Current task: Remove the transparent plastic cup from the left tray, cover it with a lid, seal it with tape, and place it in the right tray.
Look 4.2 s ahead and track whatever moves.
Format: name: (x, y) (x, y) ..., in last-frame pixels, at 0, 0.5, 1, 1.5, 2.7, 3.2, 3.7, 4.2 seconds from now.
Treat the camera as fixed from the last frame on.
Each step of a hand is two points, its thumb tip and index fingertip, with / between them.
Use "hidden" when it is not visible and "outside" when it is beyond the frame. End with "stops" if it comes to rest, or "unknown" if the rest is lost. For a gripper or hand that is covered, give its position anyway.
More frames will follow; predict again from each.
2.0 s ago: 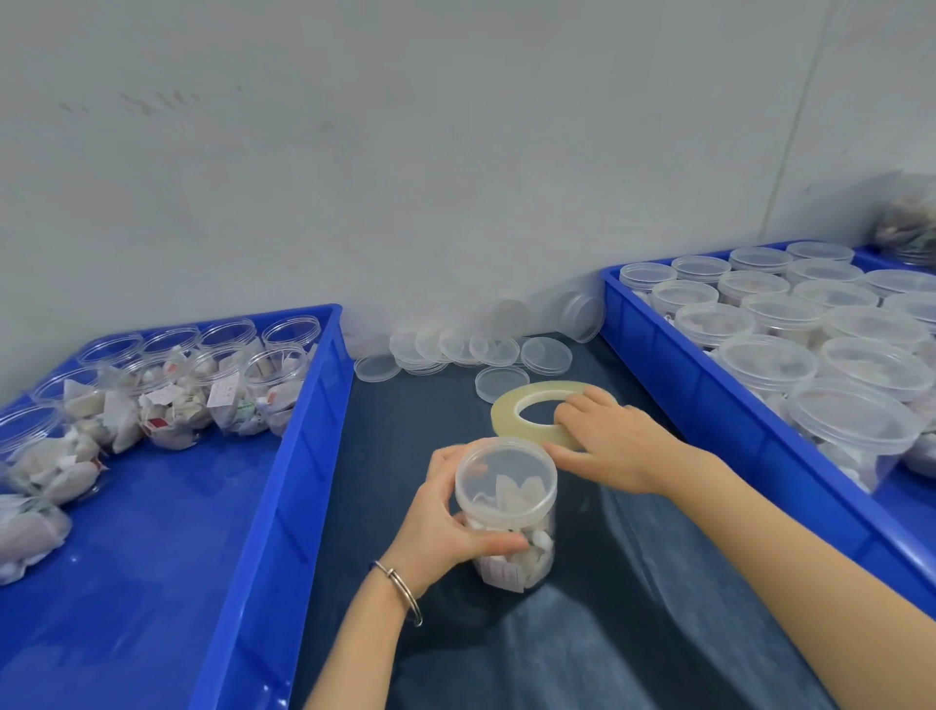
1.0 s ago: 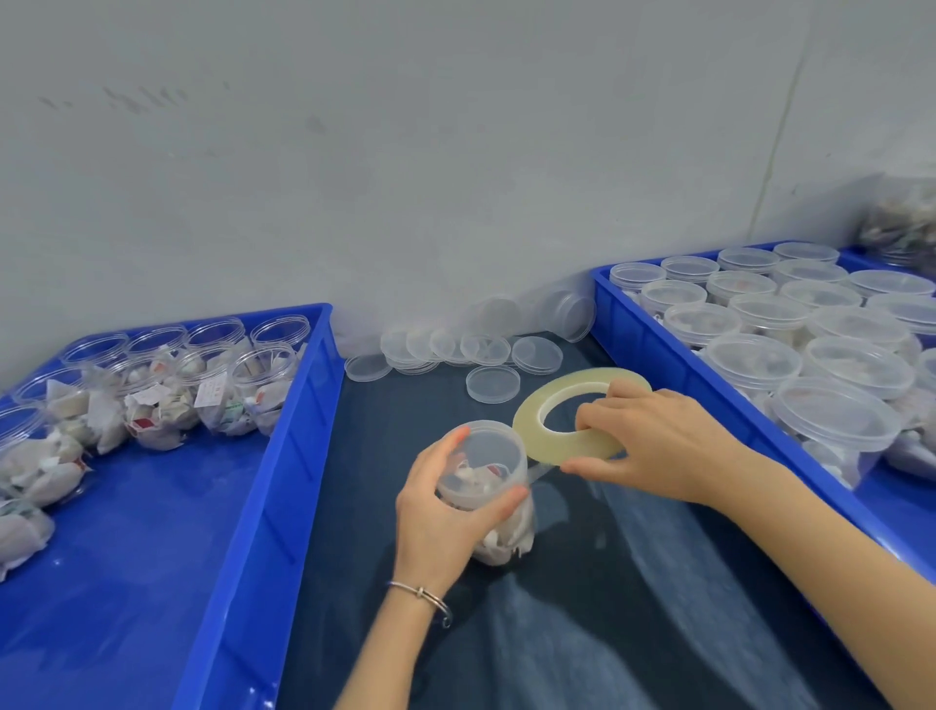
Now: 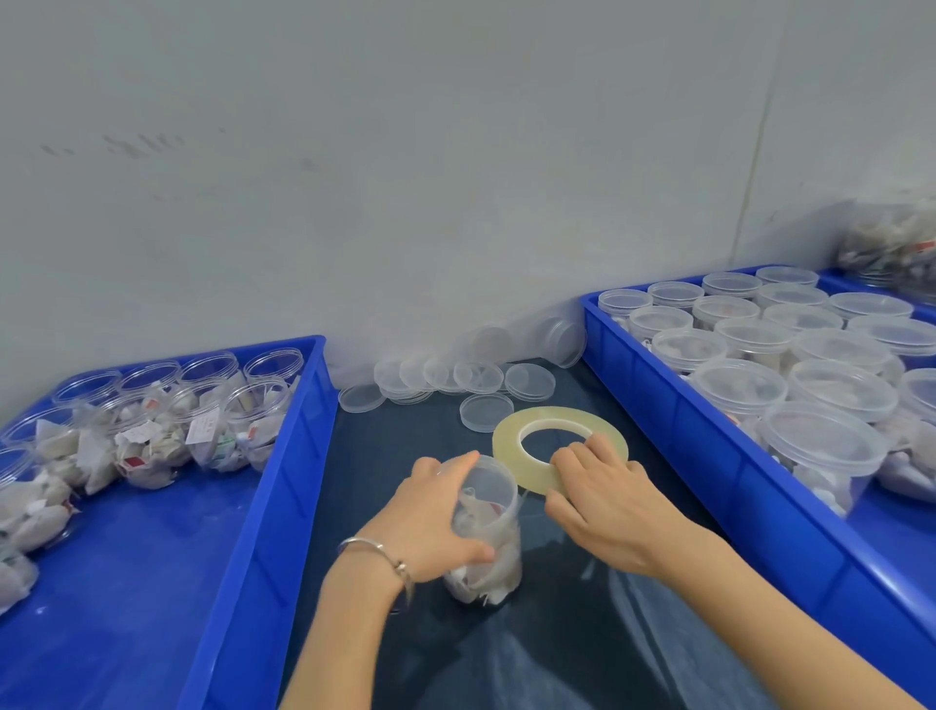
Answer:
clear plastic cup of white sachets: (483, 531) (464, 522) (467, 520) (481, 499) (456, 498) (831, 370) (934, 454) (901, 445)
yellowish roll of clear tape: (559, 449) (557, 450) (558, 445) (604, 470) (554, 520) stops
left hand: (508, 548)/(485, 446) (516, 485)/(510, 463) (514, 487)/(510, 469) (522, 467)/(521, 447) (483, 505)/(490, 449) (822, 439)/(760, 342) unknown
right hand: (548, 482)/(568, 490) (537, 484)/(555, 481) (521, 476)/(557, 481) (546, 466)/(576, 484) (478, 549)/(488, 440) (808, 427)/outside (856, 518)/(916, 449) (880, 490)/outside

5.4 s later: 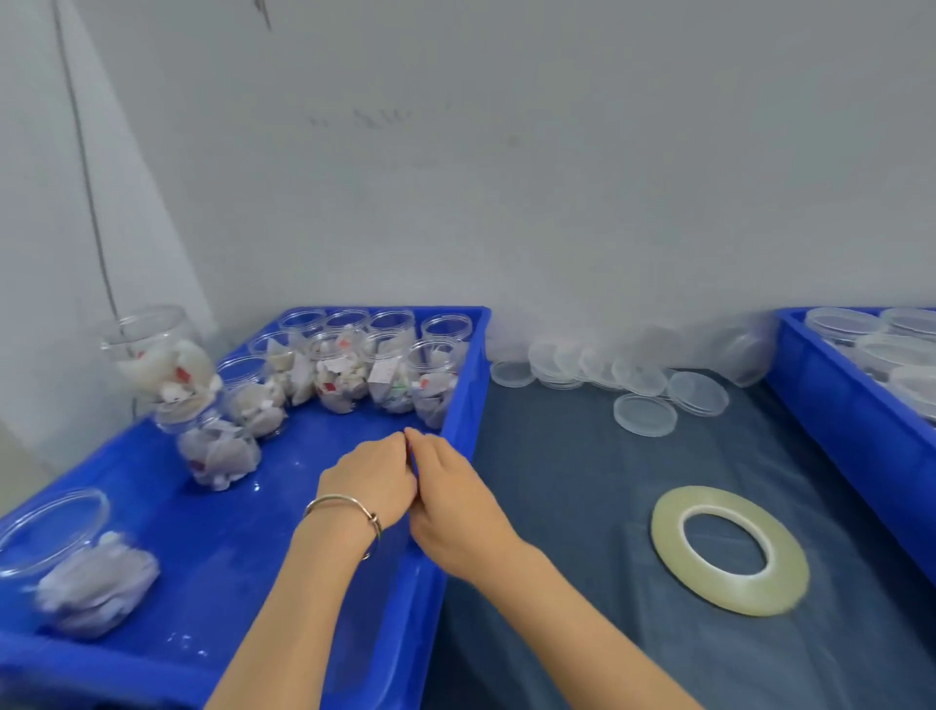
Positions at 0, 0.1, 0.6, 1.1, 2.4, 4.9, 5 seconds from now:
clear plastic cup of sachets with red tags: (436, 384) (436, 384) (434, 379) (419, 348) (612, 492) (640, 532) (643, 529)
round translucent plastic lid: (645, 414) (645, 414) (645, 414) (645, 414) (671, 452) (637, 510) (641, 506)
left hand: (399, 456)/(403, 466) (393, 462)/(394, 460) (441, 398)/(431, 356) (451, 327)/(435, 343) (650, 552)/(600, 483) (683, 601)/(632, 508) (687, 601)/(633, 508)
right hand: (419, 483)/(404, 432) (404, 488)/(393, 432) (405, 496)/(400, 412) (429, 479)/(454, 398) (659, 465)/(672, 459) (693, 489)/(667, 452) (734, 518)/(729, 484)

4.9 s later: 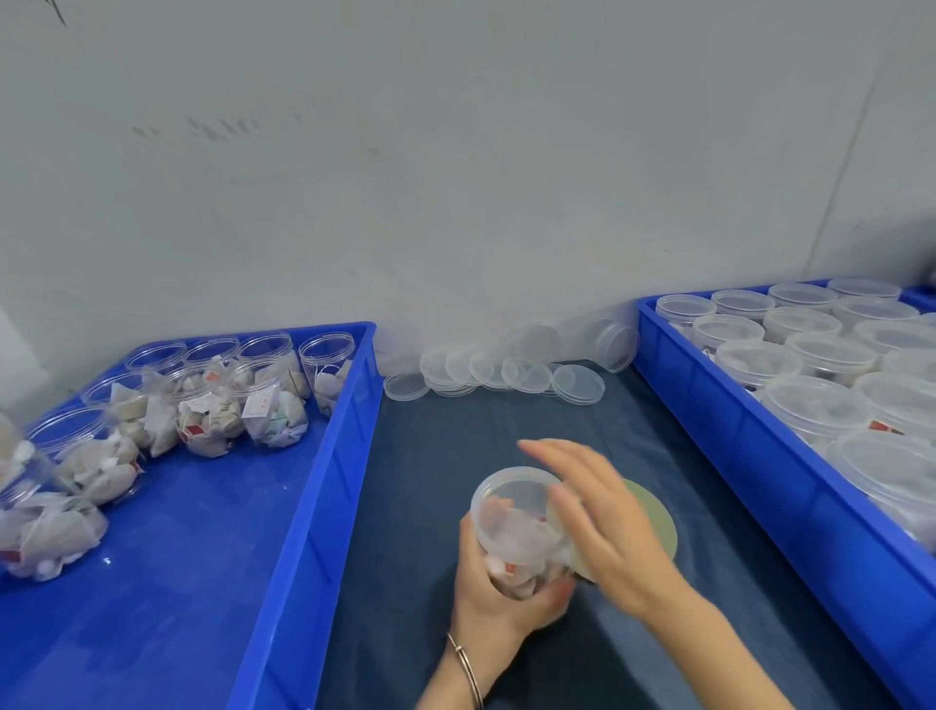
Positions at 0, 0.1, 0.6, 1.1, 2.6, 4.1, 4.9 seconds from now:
clear plastic cup of sachets with red tags: (522, 533) (524, 530) (514, 497) stops
yellowish roll of clear tape: (626, 530) (612, 529) (648, 531) (636, 530) (666, 567) (659, 477) (654, 484)
round translucent plastic lid: (519, 511) (522, 506) (513, 464) stops
left hand: (565, 592)/(514, 511) (568, 592)/(514, 511) (552, 498)/(464, 433) (608, 515)/(597, 468) (616, 542)/(613, 556) (484, 513)/(477, 526) (481, 504)/(475, 517)
right hand: (553, 487)/(531, 453) (600, 504)/(596, 471) (639, 534)/(665, 569) (608, 554)/(635, 567) (645, 632)/(655, 602) (593, 528)/(558, 471) (581, 520)/(563, 479)

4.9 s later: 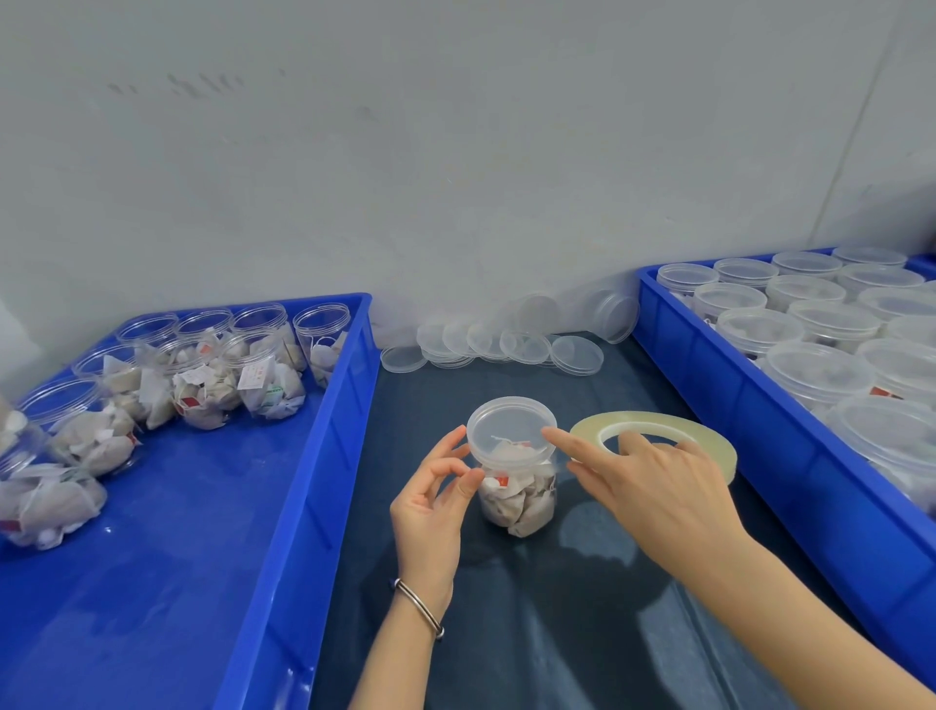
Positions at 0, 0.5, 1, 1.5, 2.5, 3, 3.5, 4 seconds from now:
clear plastic cup of sachets with red tags: (515, 467) (515, 466) (523, 463) (522, 466) (535, 498) (538, 498) (554, 500) (541, 504)
yellowish roll of clear tape: (652, 449) (654, 455) (657, 454) (646, 439) (632, 396) (592, 406) (622, 409) (615, 405)
round translucent plastic lid: (512, 430) (514, 430) (522, 427) (517, 432) (529, 461) (533, 463) (543, 462) (531, 464)
left hand: (479, 471)/(473, 484) (483, 466)/(477, 477) (478, 446)/(487, 412) (557, 481)/(507, 437) (545, 532)/(507, 467) (538, 538)/(507, 443) (603, 507)/(539, 415) (564, 508)/(548, 423)
right hand: (579, 486)/(562, 446) (578, 480)/(560, 447) (588, 486)/(570, 453) (591, 465)/(607, 433) (595, 420)/(630, 425) (580, 431)/(604, 445) (601, 455)/(598, 439) (600, 452)/(636, 438)

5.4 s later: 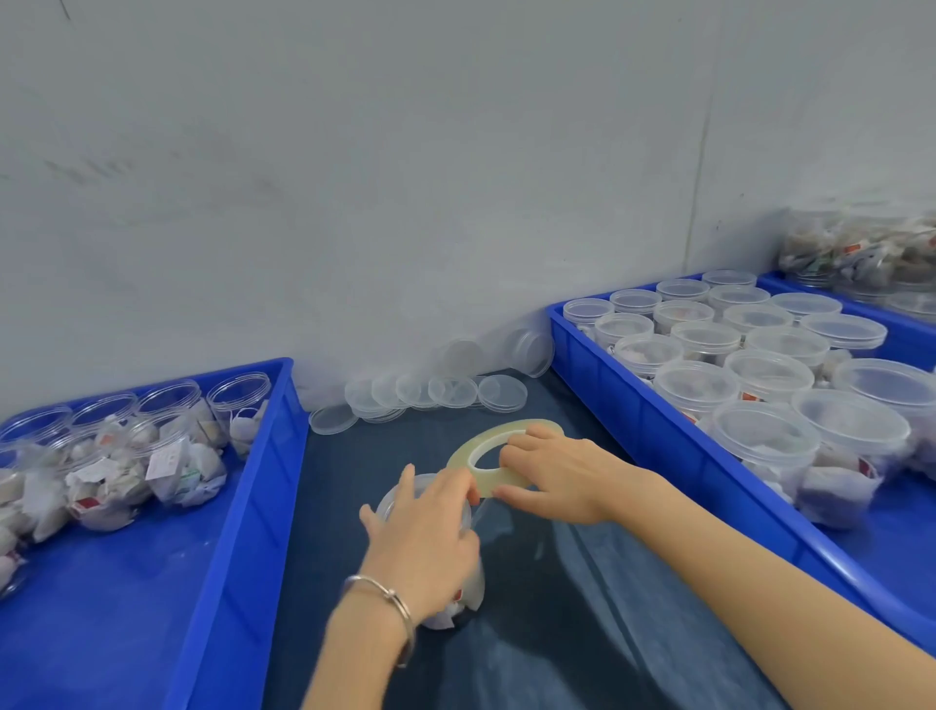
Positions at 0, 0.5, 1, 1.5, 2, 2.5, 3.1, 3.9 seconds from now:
clear plastic cup of sachets with red tags: (436, 550) (435, 544) (425, 552) (419, 561) (409, 557) (418, 553) (416, 552) (393, 502)
yellowish roll of clear tape: (506, 455) (508, 459) (497, 455) (497, 466) (488, 457) (501, 456) (501, 460) (526, 460)
round translucent plastic lid: (420, 505) (423, 506) (416, 511) (411, 515) (399, 519) (404, 517) (410, 515) (386, 467)
left hand: (456, 516)/(469, 502) (478, 502)/(452, 462) (486, 496)/(454, 470) (462, 512)/(461, 481) (466, 519)/(450, 504) (465, 507)/(458, 496) (466, 506)/(457, 498) (431, 460)/(425, 457)
right hand: (493, 484)/(523, 480) (484, 486)/(512, 482) (477, 484)/(504, 480) (478, 491)/(501, 494) (462, 485)/(479, 482) (467, 489)/(490, 486) (468, 490)/(488, 486) (477, 496)/(501, 495)

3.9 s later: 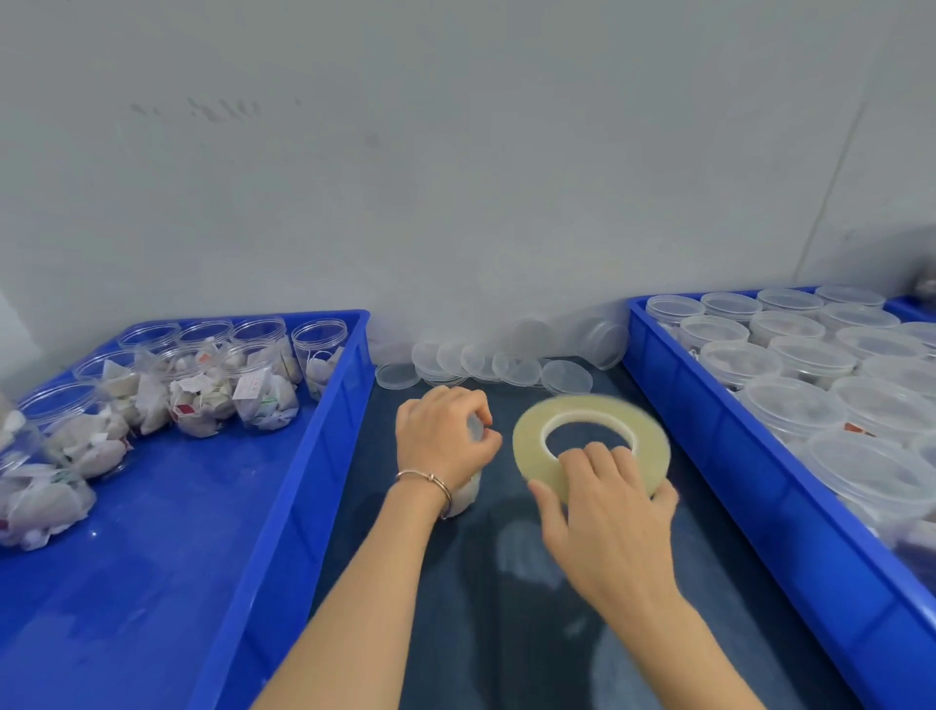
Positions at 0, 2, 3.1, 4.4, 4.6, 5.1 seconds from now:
clear plastic cup of sachets with red tags: (455, 460) outside (796, 449) hidden hidden hidden
clear plastic cup of sachets, lidless: outside outside outside outside outside (250, 430)
yellowish roll of clear tape: (591, 447) (555, 489) stops
round translucent plastic lid: (453, 425) outside (799, 425) hidden hidden hidden
right hand: (536, 472)/(559, 476) outside (419, 451)/(401, 418) (191, 529)/(200, 445) (174, 521)/(196, 432) (389, 514)/(420, 437)

